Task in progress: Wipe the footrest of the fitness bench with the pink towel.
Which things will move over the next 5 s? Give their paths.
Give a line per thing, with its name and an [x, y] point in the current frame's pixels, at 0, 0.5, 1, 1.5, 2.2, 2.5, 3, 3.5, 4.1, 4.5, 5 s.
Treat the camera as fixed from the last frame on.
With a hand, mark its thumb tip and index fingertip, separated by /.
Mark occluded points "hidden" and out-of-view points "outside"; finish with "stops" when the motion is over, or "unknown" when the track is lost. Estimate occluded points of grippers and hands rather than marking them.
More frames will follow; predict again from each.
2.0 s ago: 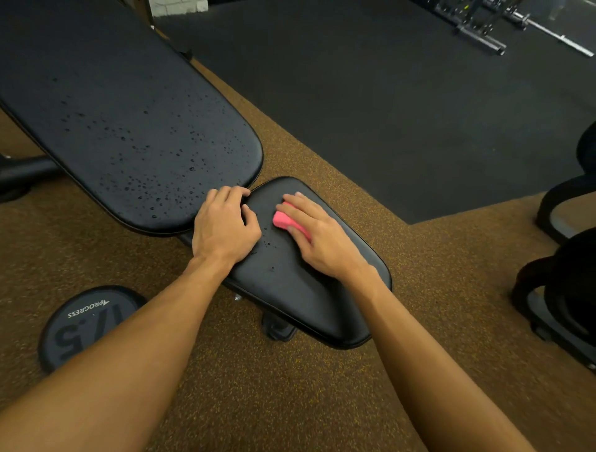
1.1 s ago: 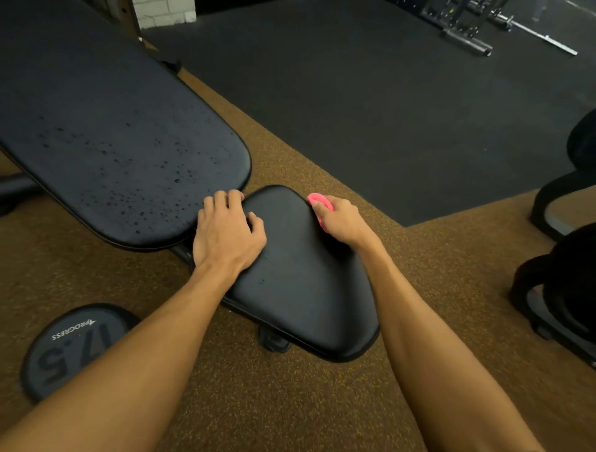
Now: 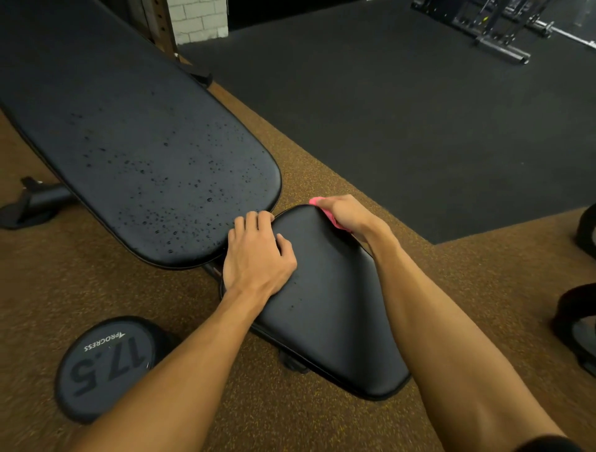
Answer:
pink towel: [325, 210] [297, 215] [317, 256] [317, 271] [286, 280] [297, 264] [282, 308] [281, 340] [293, 263] [291, 239] [274, 243]
left hand: [279, 238]/[270, 226] [270, 242]/[269, 222] [260, 243]/[258, 225] [255, 245]/[253, 229] [253, 247]/[252, 232] [251, 246]/[252, 231] [250, 247]/[252, 232] [252, 248]/[252, 235] [243, 249]/[247, 237] stops
right hand: [313, 202]/[319, 221] [291, 217]/[285, 209] [318, 263]/[317, 231] [320, 277]/[317, 251] [289, 288]/[286, 258] [298, 269]/[297, 243] [288, 315]/[279, 285] [291, 346]/[276, 313] [294, 269]/[293, 245] [291, 244]/[293, 223] [277, 249]/[274, 225]

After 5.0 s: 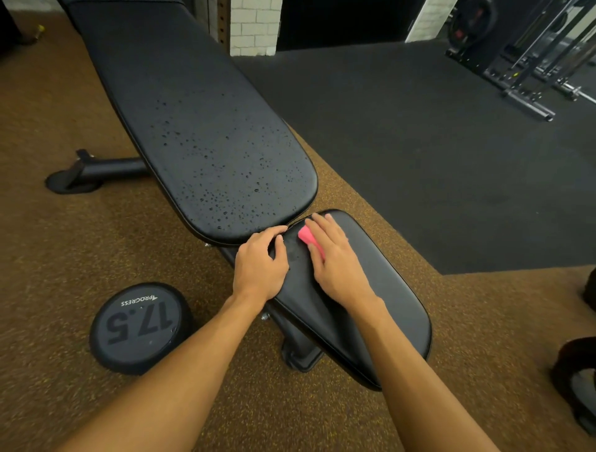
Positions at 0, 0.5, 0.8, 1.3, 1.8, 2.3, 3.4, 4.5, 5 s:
pink towel: [308, 236] [304, 234] [298, 222] [301, 244] [317, 254] [321, 241] [285, 253] [303, 273] [292, 270]
left hand: [278, 238]/[282, 226] [279, 237]/[283, 226] [277, 238]/[283, 226] [275, 239]/[281, 227] [275, 239]/[281, 227] [275, 239]/[283, 227] [262, 245]/[273, 236] [269, 261]/[275, 250] [272, 259]/[275, 244]
right hand: [311, 241]/[309, 221] [305, 236]/[301, 220] [302, 224]/[298, 216] [306, 248]/[301, 228] [320, 256]/[315, 235] [324, 245]/[323, 225] [290, 259]/[285, 238] [316, 282]/[318, 261] [340, 277]/[329, 255]

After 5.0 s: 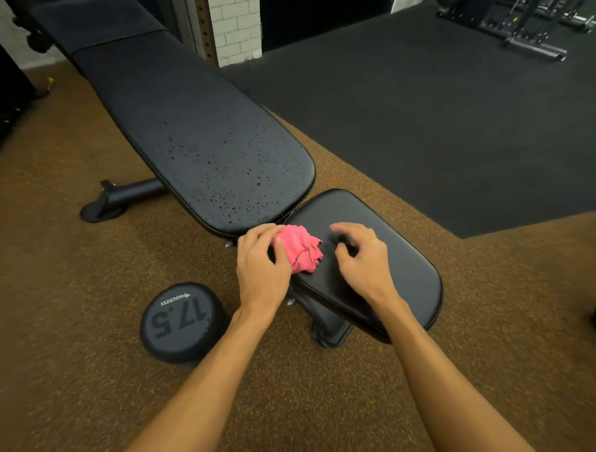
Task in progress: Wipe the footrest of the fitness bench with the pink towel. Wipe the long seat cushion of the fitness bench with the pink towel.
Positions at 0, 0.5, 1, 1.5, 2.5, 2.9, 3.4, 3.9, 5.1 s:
pink towel: [299, 248] [298, 231] [286, 231] [269, 255] [285, 277] [299, 285] [264, 261] [278, 232] [289, 197]
left hand: [280, 241]/[281, 228] [294, 226]/[283, 214] [292, 234]/[279, 225] [285, 249]/[268, 252] [289, 268]/[270, 274] [304, 275]/[286, 281] [264, 249]/[266, 254] [290, 227]/[280, 214] [274, 182]/[278, 169]
right hand: [344, 248]/[332, 230] [345, 224]/[341, 215] [343, 222]/[340, 216] [341, 223]/[340, 216] [341, 228]/[338, 220] [342, 228]/[339, 220] [342, 227]/[339, 219] [341, 225]/[338, 219] [298, 186]/[291, 185]

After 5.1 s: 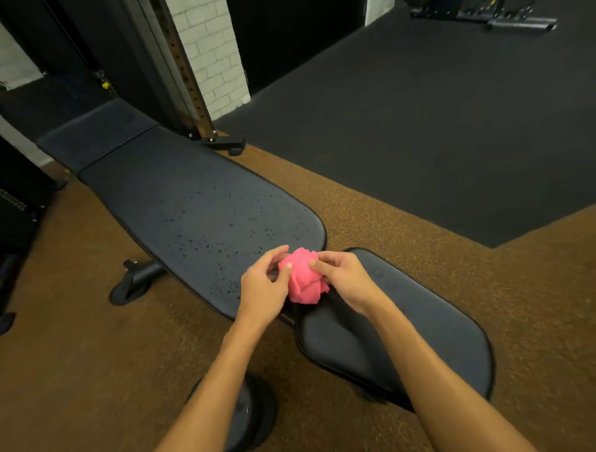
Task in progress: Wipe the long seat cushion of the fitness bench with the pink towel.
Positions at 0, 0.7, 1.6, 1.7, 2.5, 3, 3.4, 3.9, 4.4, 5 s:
pink towel: [304, 276] [291, 263] [281, 256] [283, 265] [277, 261] [279, 250] [282, 248] [295, 243] [285, 253] [310, 244]
left hand: [287, 266]/[288, 249] [248, 243]/[253, 237] [242, 228]/[230, 212] [241, 228]/[229, 213] [237, 228]/[229, 214] [231, 233]/[229, 222] [233, 232]/[230, 221] stops
right hand: [311, 262]/[304, 261] [300, 258]/[295, 249] [279, 261]/[277, 250] [284, 271]/[282, 259] [275, 265]/[273, 255] [278, 254]/[274, 247] [278, 252]/[276, 244] [293, 245]/[292, 239] [286, 258]/[283, 251] [313, 249]/[310, 240]

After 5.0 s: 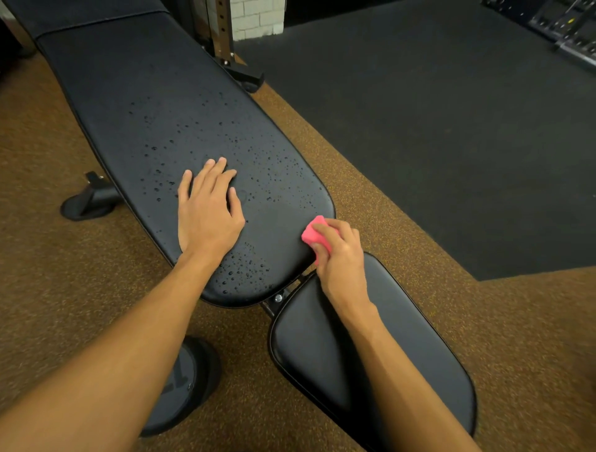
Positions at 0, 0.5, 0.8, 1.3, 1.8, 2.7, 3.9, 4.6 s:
pink towel: [316, 232] [327, 218] [320, 227] [320, 210] [316, 196] [307, 189] [298, 181] [288, 189]
right hand: [317, 239]/[316, 227] [326, 223]/[326, 210] [319, 232]/[320, 219] [318, 216]/[315, 207] [316, 202]/[315, 192] [303, 195]/[303, 187] [296, 185]/[299, 173] [285, 192]/[286, 177]

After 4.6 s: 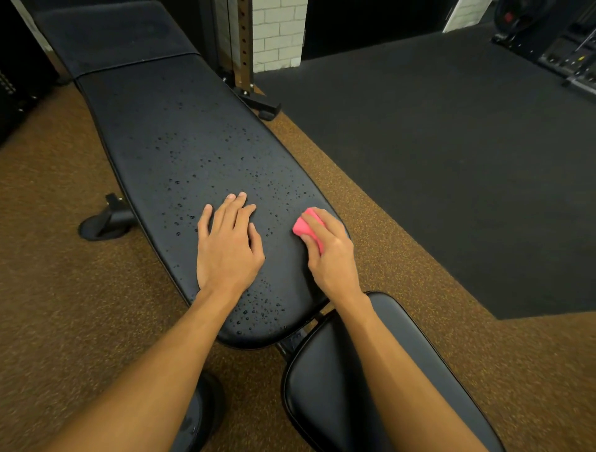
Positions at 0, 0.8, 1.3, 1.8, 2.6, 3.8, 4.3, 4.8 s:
pink towel: [307, 226] [303, 215] [311, 207] [308, 195] [346, 227] [326, 191] [320, 184] [290, 148]
right hand: [304, 228]/[305, 213] [299, 221]/[301, 203] [308, 212]/[310, 196] [308, 201]/[312, 186] [342, 230]/[344, 215] [318, 181]/[314, 182] [311, 175]/[308, 174] [284, 139]/[281, 137]

